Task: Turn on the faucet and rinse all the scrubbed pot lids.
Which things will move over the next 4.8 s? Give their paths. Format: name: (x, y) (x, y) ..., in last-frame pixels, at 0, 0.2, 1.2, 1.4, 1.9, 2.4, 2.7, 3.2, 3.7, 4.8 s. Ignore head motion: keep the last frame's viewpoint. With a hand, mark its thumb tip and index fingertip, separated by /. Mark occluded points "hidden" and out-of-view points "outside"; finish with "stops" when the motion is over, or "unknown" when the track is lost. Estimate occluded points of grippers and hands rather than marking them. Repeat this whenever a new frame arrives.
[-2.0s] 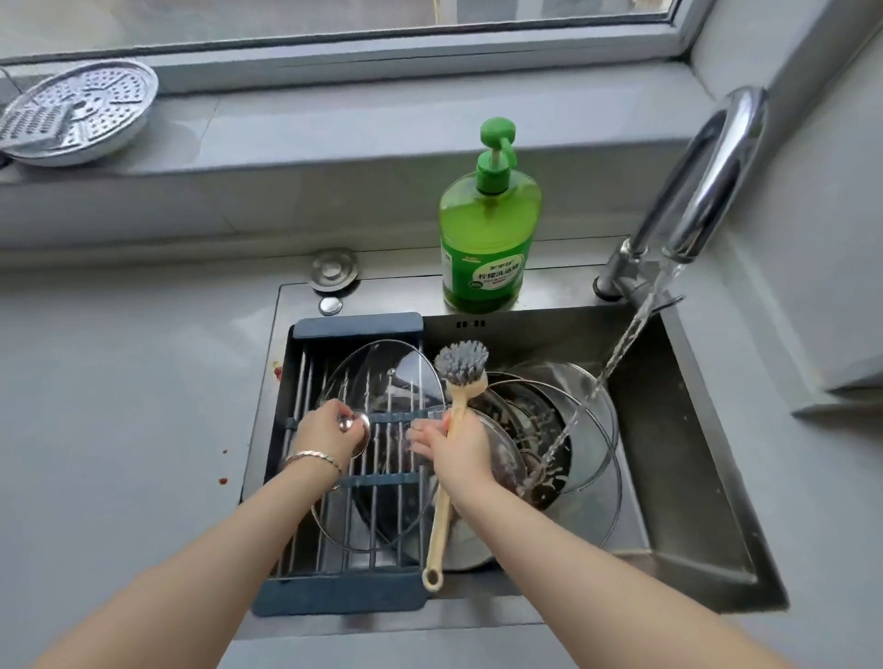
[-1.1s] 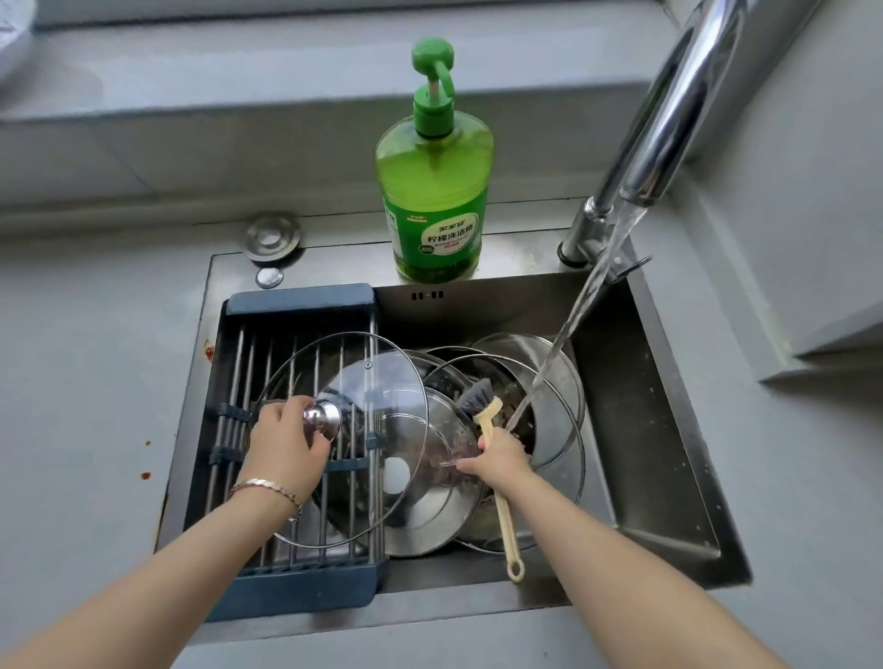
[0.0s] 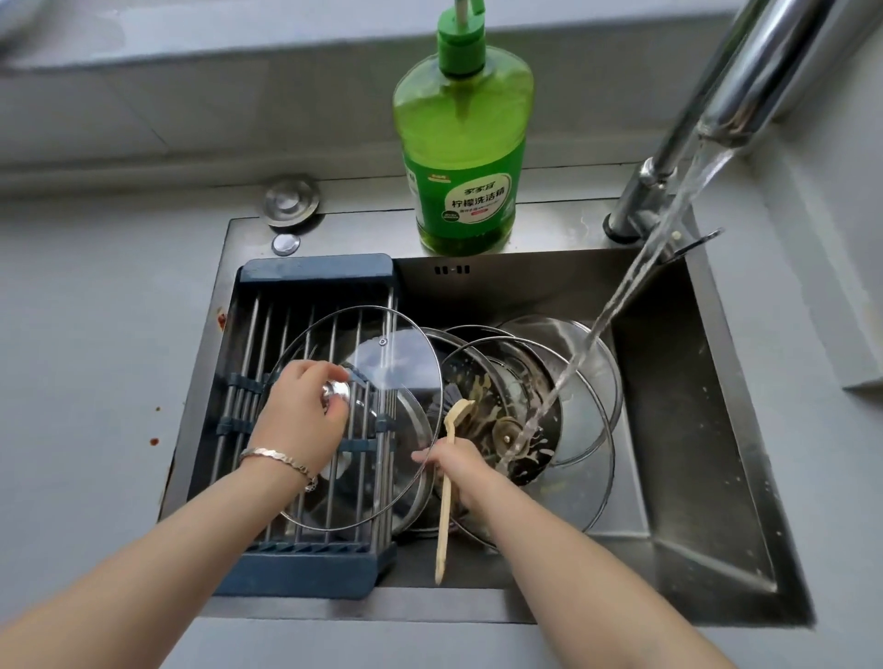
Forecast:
wooden-handled dish brush: (448, 476) (459, 461) (592, 446) (646, 439) (806, 343) (641, 401) (682, 361) (653, 369) (695, 522) (858, 438)
steel lid with white knob: (362, 466) (359, 459) (509, 456) (573, 452) (647, 438) (558, 394) (582, 395) (588, 351) (641, 378) (678, 430)
left hand: (338, 383)/(346, 373) (340, 382)/(350, 373) (375, 406)/(363, 373) (402, 355)/(387, 304) (610, 431)/(570, 424) (467, 257)/(497, 336) (497, 248)/(517, 343) (480, 240)/(523, 358) (483, 236)/(507, 360) (820, 509)/(769, 447)
right hand: (414, 458)/(423, 456) (419, 454)/(438, 437) (541, 451)/(595, 446) (577, 438)/(646, 435) (698, 395)/(793, 400) (597, 383)/(590, 283) (624, 320)/(626, 218) (620, 336)/(611, 273) (645, 428)/(646, 475) (783, 409)/(790, 400)

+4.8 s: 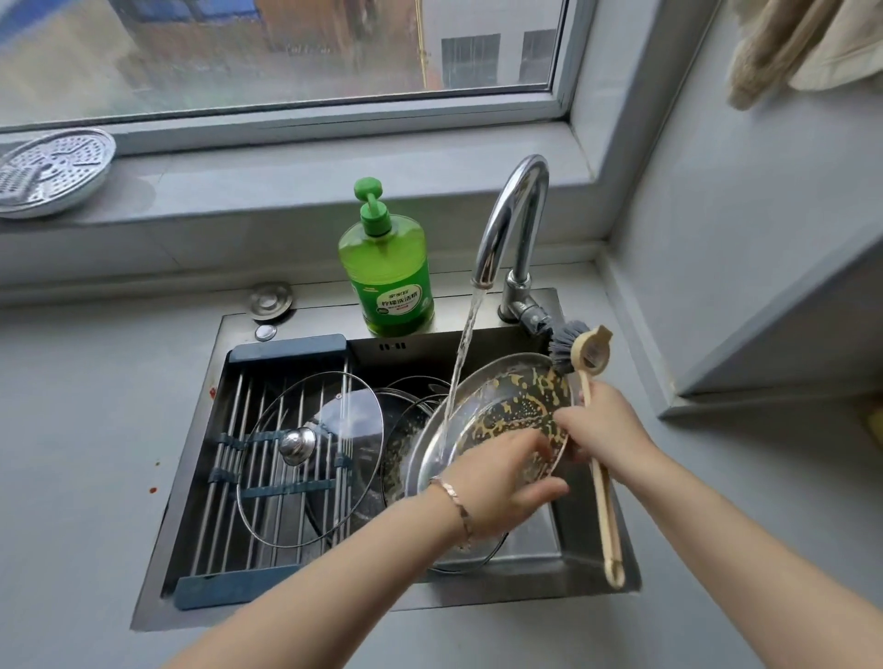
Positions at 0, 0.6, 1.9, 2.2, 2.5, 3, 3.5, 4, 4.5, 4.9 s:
wooden-handled dish brush: (593, 435) (604, 403) (454, 405) (479, 396) (497, 386) (459, 482) (567, 502) (552, 503) (599, 394) (533, 474)
steel lid with white knob: (490, 435) (449, 442) (463, 428) (458, 440) (456, 430) (427, 386) (409, 421) (433, 454) (476, 411) (428, 426)
left hand: (560, 472)/(548, 444) (380, 502)/(396, 464) (405, 486)/(409, 420) (402, 497)/(411, 426) (404, 494)/(402, 423) (368, 465)/(370, 401) (377, 423)/(355, 342) (355, 472)/(367, 416) (406, 450)/(424, 455) (362, 386)/(358, 397)
right hand: (559, 422)/(560, 416) (574, 387)/(587, 376) (423, 385)/(402, 354) (457, 371)/(437, 349) (469, 361)/(452, 334) (441, 485)/(400, 452) (526, 472)/(541, 452) (507, 451)/(522, 476) (562, 367)/(566, 371) (505, 441)/(505, 435)

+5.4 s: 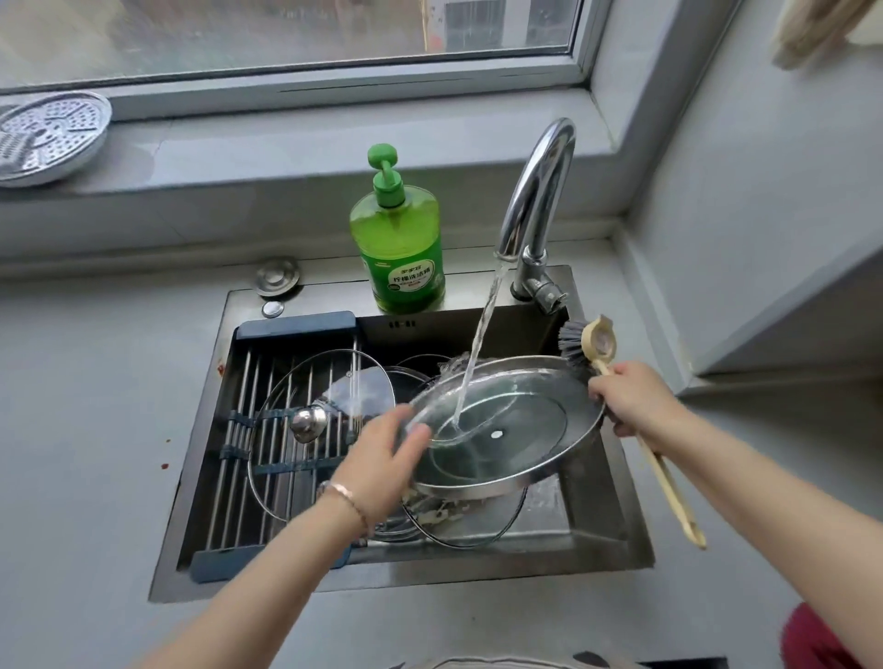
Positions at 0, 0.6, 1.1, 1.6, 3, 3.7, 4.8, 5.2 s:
wooden-handled dish brush: (631, 414) (612, 424) (611, 452) (577, 461) (537, 468) (672, 435) (542, 414) (554, 364)
steel lid with white knob: (499, 428) (450, 405) (457, 377) (275, 407) (301, 390) stops
large steel-rimmed glass lid: (462, 497) (462, 497) (462, 497) (462, 497) (461, 450) (523, 414) (466, 422) (455, 429)
left hand: (429, 422)/(420, 407) (402, 331)/(411, 369) (411, 299)/(418, 340) (294, 324)/(270, 352) (398, 427)/(406, 394) (450, 467)/(456, 473) (419, 501)/(411, 391) (415, 503)/(412, 395)
right hand: (597, 396)/(604, 394) (563, 382)/(558, 394) (567, 413)/(567, 418) (525, 429)/(524, 436) (508, 465)/(523, 452) (616, 435)/(636, 399) (502, 399)/(495, 357) (521, 349)/(521, 317)

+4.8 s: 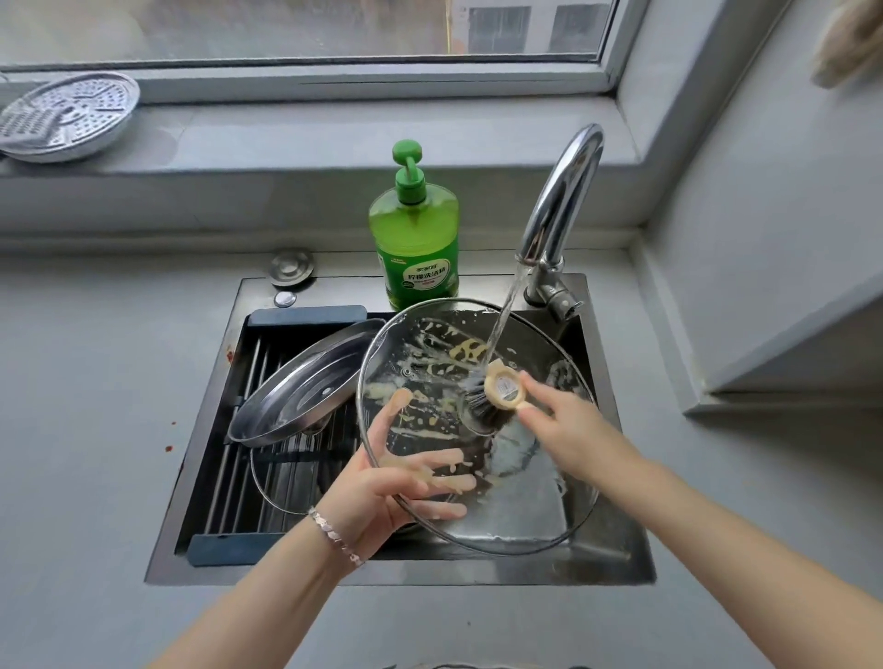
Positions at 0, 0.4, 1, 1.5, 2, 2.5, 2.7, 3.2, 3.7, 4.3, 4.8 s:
wooden-handled dish brush: (552, 421) (566, 372) (487, 388) (549, 475) (638, 510) (651, 496) (647, 481) (628, 427) (511, 401) (544, 355) (520, 370)
large steel-rimmed glass lid: (483, 423) (476, 432) (479, 414) (455, 386) (494, 440) (530, 458) (517, 448) (479, 416) (466, 404) (485, 408) (469, 385)
left hand: (425, 501)/(422, 389) (420, 502)/(423, 393) (422, 486)/(432, 383) (401, 474)/(404, 358) (425, 484)/(441, 408) (493, 536)/(468, 435) (483, 532)/(516, 491) (474, 396)/(477, 392) (413, 331)/(449, 366) (444, 338)/(469, 376) (428, 318)/(454, 353)
right hand: (513, 403)/(507, 361) (534, 354)/(535, 322) (451, 368)/(442, 326) (521, 463)/(506, 418) (571, 449)/(581, 464) (604, 485)/(616, 464) (600, 473)/(599, 445) (601, 363)/(594, 335) (490, 393)/(470, 357) (519, 333)/(500, 303) (497, 357)/(481, 317)

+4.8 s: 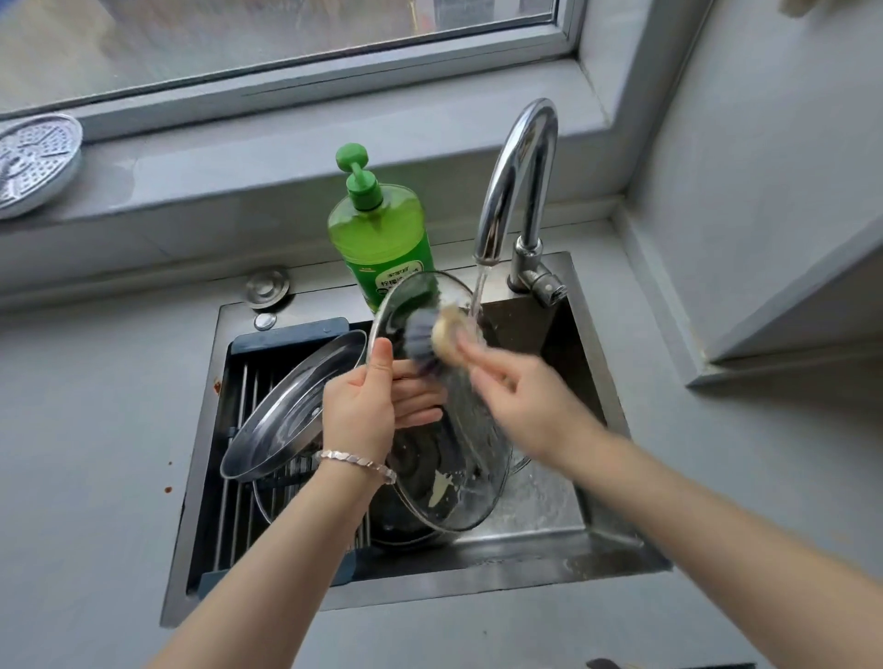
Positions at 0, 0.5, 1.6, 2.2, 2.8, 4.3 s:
wooden-handled dish brush: (497, 375) (479, 466) (631, 448) (663, 429) (617, 492) (556, 453)
large steel-rimmed glass lid: (441, 401) (424, 382) (480, 427) (512, 408) (497, 464) (398, 413)
left hand: (390, 336)/(425, 368) (337, 335)/(383, 358) (349, 397)/(403, 413) (373, 380)/(391, 413) (390, 401)/(386, 422) (348, 341)/(369, 291)
right hand: (471, 365)/(450, 325) (445, 474)/(406, 441) (575, 394)/(593, 409) (645, 368)/(630, 404) (570, 473)/(556, 467) (523, 427)/(512, 426)

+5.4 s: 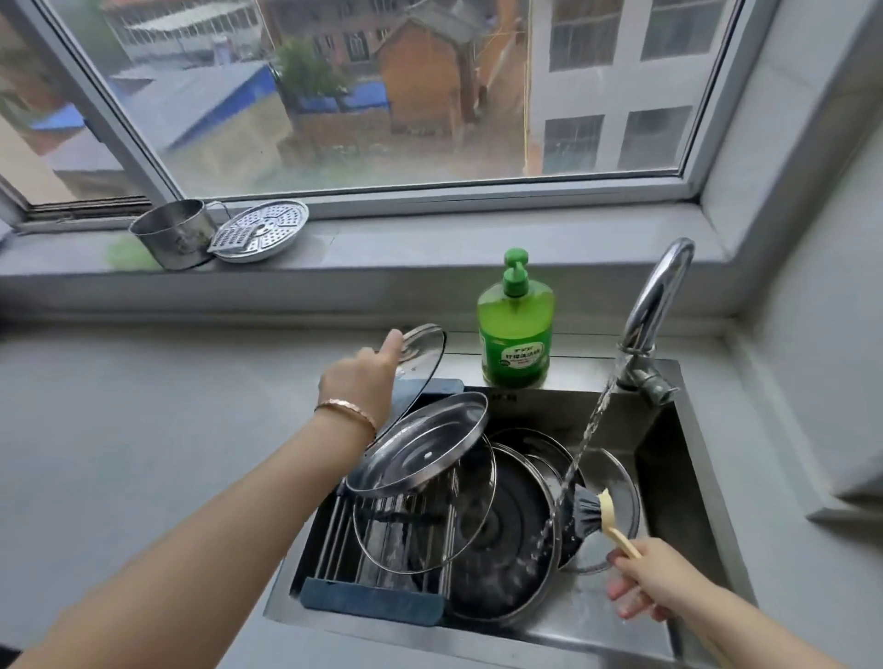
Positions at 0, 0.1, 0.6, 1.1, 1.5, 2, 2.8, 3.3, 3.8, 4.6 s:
wooden-handled dish brush: (637, 563) (639, 563) (630, 600) (617, 608) (580, 523) (568, 524) (808, 563) (661, 527) (603, 469) (766, 621)
large steel-rimmed glass lid: (400, 386) (390, 408) (388, 439) (400, 452) stops
large dark metal lid: (480, 527) (480, 527) (480, 527) (480, 527) (480, 527) (487, 528) (622, 522) (569, 499) (572, 508) (583, 516)
left hand: (375, 375)/(391, 330) (376, 392)/(404, 347) (415, 438)/(414, 404) (448, 463)/(422, 415) (482, 517)/(487, 525) (479, 567)/(488, 553) (527, 522)/(523, 509) (494, 501)/(492, 477) (497, 500)/(501, 475) (503, 507)/(502, 496)
right hand: (622, 563)/(615, 573) (619, 562)/(610, 571) (608, 586)/(597, 592) (589, 581)/(576, 583) (563, 511)/(549, 508) (538, 512)/(551, 518) (740, 506)/(737, 511) (616, 495)/(583, 464) (566, 442)/(538, 417) (694, 567)/(723, 572)

